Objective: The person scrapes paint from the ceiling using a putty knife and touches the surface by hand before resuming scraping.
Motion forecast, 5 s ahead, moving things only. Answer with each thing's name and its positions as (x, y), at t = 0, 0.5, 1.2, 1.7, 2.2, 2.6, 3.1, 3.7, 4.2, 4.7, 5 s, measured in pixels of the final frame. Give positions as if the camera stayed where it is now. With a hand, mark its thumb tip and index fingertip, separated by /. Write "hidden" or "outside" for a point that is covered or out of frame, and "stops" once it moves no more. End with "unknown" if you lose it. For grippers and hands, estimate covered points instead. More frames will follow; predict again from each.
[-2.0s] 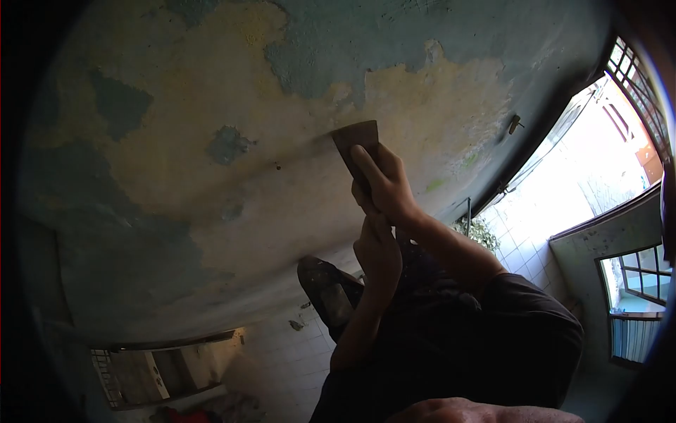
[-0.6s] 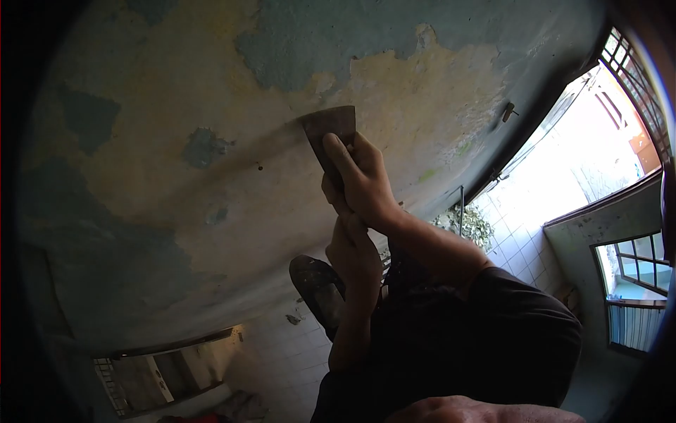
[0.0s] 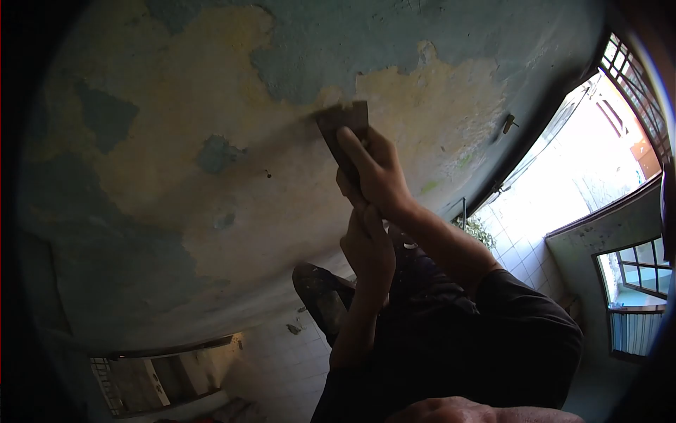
metal putty knife: (351, 151) (357, 142) (363, 144) (360, 128) (351, 142) (355, 149) (371, 182) (334, 172) (363, 146) (334, 158) (335, 156)
left hand: (369, 203)/(370, 203) (373, 198)/(377, 199) (380, 192)/(390, 203) (382, 185)/(391, 198) (367, 195)/(379, 201) (376, 200)/(388, 211) (377, 235)/(381, 250) (349, 238)/(354, 226) (318, 210)/(323, 214) (320, 133)/(326, 161) (318, 132)/(325, 160)
right hand: (341, 128)/(339, 143) (346, 117)/(340, 132) (354, 118)/(350, 134) (355, 106)/(345, 120) (343, 121)/(338, 134) (345, 132)/(341, 140) (437, 166)/(436, 151) (339, 180)/(331, 165) (366, 190)/(359, 215) (358, 216)/(351, 183) (353, 219)/(355, 187)

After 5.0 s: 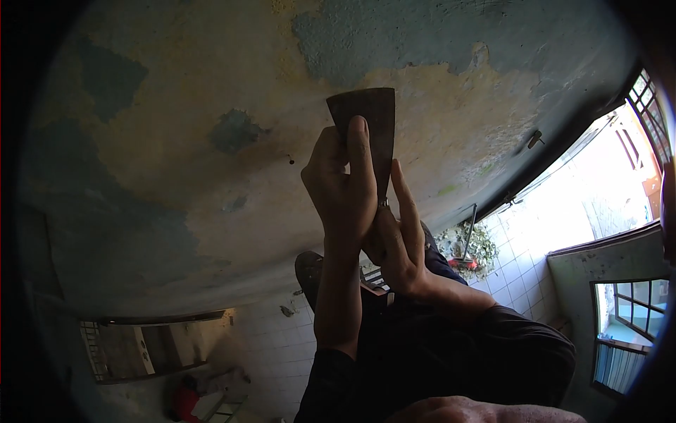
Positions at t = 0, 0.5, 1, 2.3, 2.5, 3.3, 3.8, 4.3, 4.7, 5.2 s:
metal putty knife: (372, 149) (374, 149) (373, 145) (365, 149) (363, 144) (369, 151) (385, 133) (342, 151) (332, 147) (366, 150)
left hand: (359, 121)/(361, 153) (358, 119)/(364, 149) (359, 108)/(359, 141) (347, 130)/(351, 157) (344, 121)/(347, 151) (353, 141)/(360, 163) (385, 118)/(378, 131) (324, 132)/(326, 167) (319, 122)/(316, 162) (363, 132)/(353, 163)
right hand: (380, 219)/(388, 186) (370, 220)/(384, 209) (382, 202)/(380, 176) (377, 215)/(390, 163) (374, 210)/(388, 158) (383, 218)/(388, 174) (393, 200)/(402, 154) (343, 228)/(353, 200) (324, 225)/(337, 195) (373, 211)/(399, 159)

